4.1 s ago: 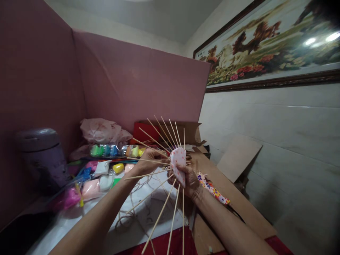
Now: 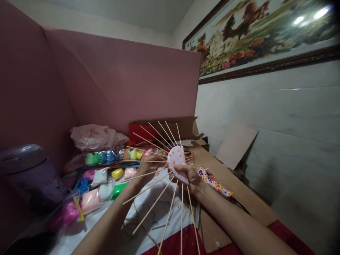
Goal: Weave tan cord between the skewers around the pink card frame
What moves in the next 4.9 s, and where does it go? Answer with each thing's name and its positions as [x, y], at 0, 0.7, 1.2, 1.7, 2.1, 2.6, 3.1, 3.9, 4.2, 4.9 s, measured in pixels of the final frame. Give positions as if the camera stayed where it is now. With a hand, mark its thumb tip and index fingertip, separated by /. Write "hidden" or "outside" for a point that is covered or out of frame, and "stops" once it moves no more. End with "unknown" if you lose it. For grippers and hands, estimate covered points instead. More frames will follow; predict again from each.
pink semicircular card frame with skewers: [177, 162] [181, 161] [178, 162] [175, 166] [177, 165] [178, 163] [177, 165] [183, 158] [195, 139] [157, 150]
tan cord: [135, 209] [139, 209] [136, 206] [139, 216] [137, 212] [138, 206] [138, 206] [152, 216] [143, 224] [138, 213]
left hand: [165, 163]/[167, 164] [137, 148]/[139, 147] [129, 142]/[130, 142] [150, 160]/[152, 162] [155, 162]/[159, 164] [167, 159]/[168, 156] [168, 159]/[167, 158] [171, 170]/[172, 172] [160, 162]/[160, 160] [148, 144]/[154, 142]
right hand: [175, 168]/[171, 165] [176, 164]/[174, 158] [175, 167]/[171, 163] [176, 177]/[165, 172] [177, 174]/[168, 166] [178, 172]/[170, 168] [177, 173]/[167, 167] [183, 155]/[176, 152] [201, 139]/[192, 135] [151, 161]/[151, 151]

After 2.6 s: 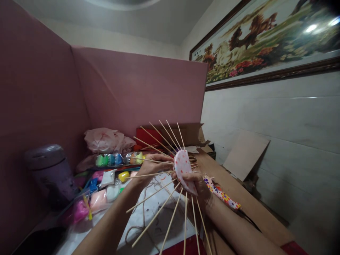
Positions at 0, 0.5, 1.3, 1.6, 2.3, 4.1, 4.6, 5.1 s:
pink semicircular card frame with skewers: [183, 169] [182, 171] [188, 164] [201, 147] [163, 155] [142, 152] stops
tan cord: [144, 209] [144, 210] [156, 222] [147, 229] [143, 216] hidden hidden [146, 198]
left hand: [173, 165]/[174, 162] [174, 165]/[172, 164] [176, 176]/[177, 178] [165, 167]/[165, 165] [155, 149]/[160, 147] [142, 146]/[145, 143] [141, 146]/[144, 143] [144, 146]/[148, 144]
right hand: [183, 178]/[175, 174] [183, 179]/[172, 172] [188, 161]/[182, 158] [207, 146]/[198, 142] [157, 165]/[157, 156] unknown

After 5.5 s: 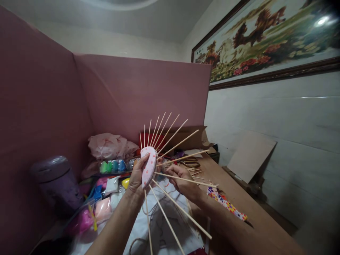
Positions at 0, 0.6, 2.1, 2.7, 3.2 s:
pink semicircular card frame with skewers: [149, 164] [152, 167] [144, 162] [144, 161] [135, 160]
tan cord: [151, 211] [158, 209] [164, 209] [165, 206] [165, 206]
left hand: [150, 156]/[154, 156] [154, 164]/[157, 160] [146, 157]/[149, 155] [148, 161]/[149, 156] [142, 160]/[143, 156]
right hand: [167, 170]/[168, 178] [175, 175]/[176, 181] [177, 204]/[180, 206] [177, 188]/[181, 194] [188, 174]/[192, 179]

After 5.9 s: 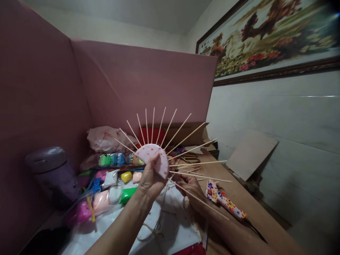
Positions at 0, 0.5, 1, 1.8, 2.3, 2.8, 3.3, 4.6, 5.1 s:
pink semicircular card frame with skewers: [155, 158] [151, 155] [148, 154] [126, 151] [143, 154] [145, 154] [145, 155] [147, 156] [145, 153]
tan cord: [163, 204] [164, 200] [164, 200] [163, 203] [163, 200] [160, 203] [161, 204] [164, 202] [164, 197]
left hand: [160, 155]/[162, 154] [154, 151]/[160, 152] [157, 153]/[157, 153] [138, 149]/[136, 149] [146, 150]/[156, 148] [146, 150]/[160, 148] [152, 151]/[160, 153] [148, 150]/[156, 153] [149, 149]/[160, 154]
right hand: [175, 176]/[173, 183] [176, 176]/[173, 182] [177, 176]/[174, 182] [175, 200]/[176, 205] [167, 223]/[153, 218] [171, 206]/[162, 203] [170, 210]/[164, 210] [177, 185]/[174, 187] [183, 177]/[180, 176]

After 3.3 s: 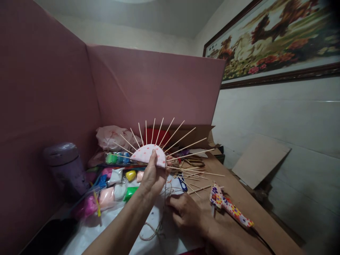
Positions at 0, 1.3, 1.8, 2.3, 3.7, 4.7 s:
pink semicircular card frame with skewers: [150, 154] [152, 155] [150, 153] [156, 158] [162, 161] [166, 162]
tan cord: [164, 204] [167, 203] [167, 198] [167, 205] [167, 214] [165, 215]
left hand: [157, 151]/[165, 154] [153, 150]/[161, 153] [155, 149]/[165, 155] [160, 153]/[168, 158] [171, 158]/[175, 158] [171, 158]/[178, 167]
right hand: [173, 211]/[167, 211] [181, 187]/[177, 188] [187, 179]/[183, 178] [184, 180]/[178, 167] [183, 179]/[183, 184] [191, 168]/[191, 170]

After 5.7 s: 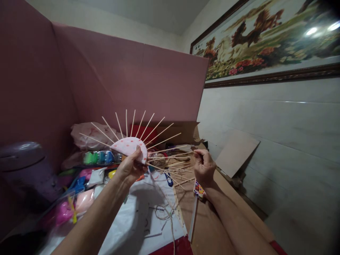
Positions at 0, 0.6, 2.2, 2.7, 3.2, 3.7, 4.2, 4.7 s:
pink semicircular card frame with skewers: [131, 149] [163, 161] [173, 180] [176, 184] [176, 188] [182, 190] [184, 191] [185, 188]
tan cord: [164, 195] [164, 211] hidden [150, 213] [153, 208] [157, 204] [160, 203] [155, 191]
left hand: [142, 147]/[144, 152] [170, 159]/[174, 167] unknown
right hand: [196, 154]/[194, 152] [178, 163]/[176, 165] [178, 160]/[173, 162] [174, 161]/[172, 163] [175, 162]/[173, 165] [179, 163]/[175, 167] [180, 163]/[173, 163] [180, 161]/[176, 160]

